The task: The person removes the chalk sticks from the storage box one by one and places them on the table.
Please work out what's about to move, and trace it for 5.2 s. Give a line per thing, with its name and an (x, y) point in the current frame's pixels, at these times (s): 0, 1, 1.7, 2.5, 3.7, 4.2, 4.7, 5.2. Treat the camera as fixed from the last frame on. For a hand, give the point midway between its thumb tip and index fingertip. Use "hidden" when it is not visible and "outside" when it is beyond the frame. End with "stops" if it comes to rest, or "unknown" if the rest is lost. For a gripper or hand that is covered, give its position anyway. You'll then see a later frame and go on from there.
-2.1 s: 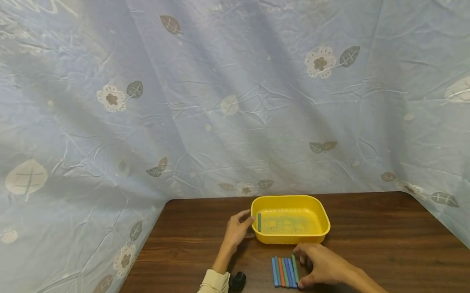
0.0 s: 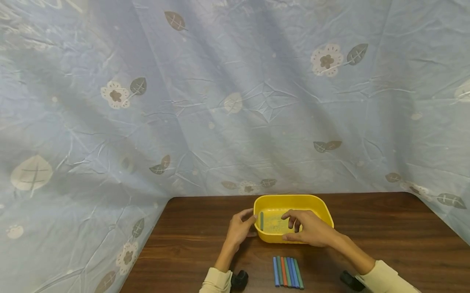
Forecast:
green chalk stick: (262, 221) (262, 221) (262, 221) (264, 219) (293, 250) (302, 266) (304, 272) (303, 273)
right hand: (280, 228) (267, 217) (261, 220) (263, 219) (291, 250) (300, 264) (302, 270) (300, 271)

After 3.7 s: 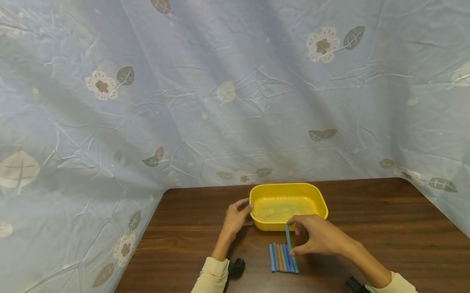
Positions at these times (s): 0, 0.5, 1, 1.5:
green chalk stick: (289, 238) (297, 253) (299, 259) (298, 260)
right hand: (286, 238) (296, 251) (297, 257) (295, 258)

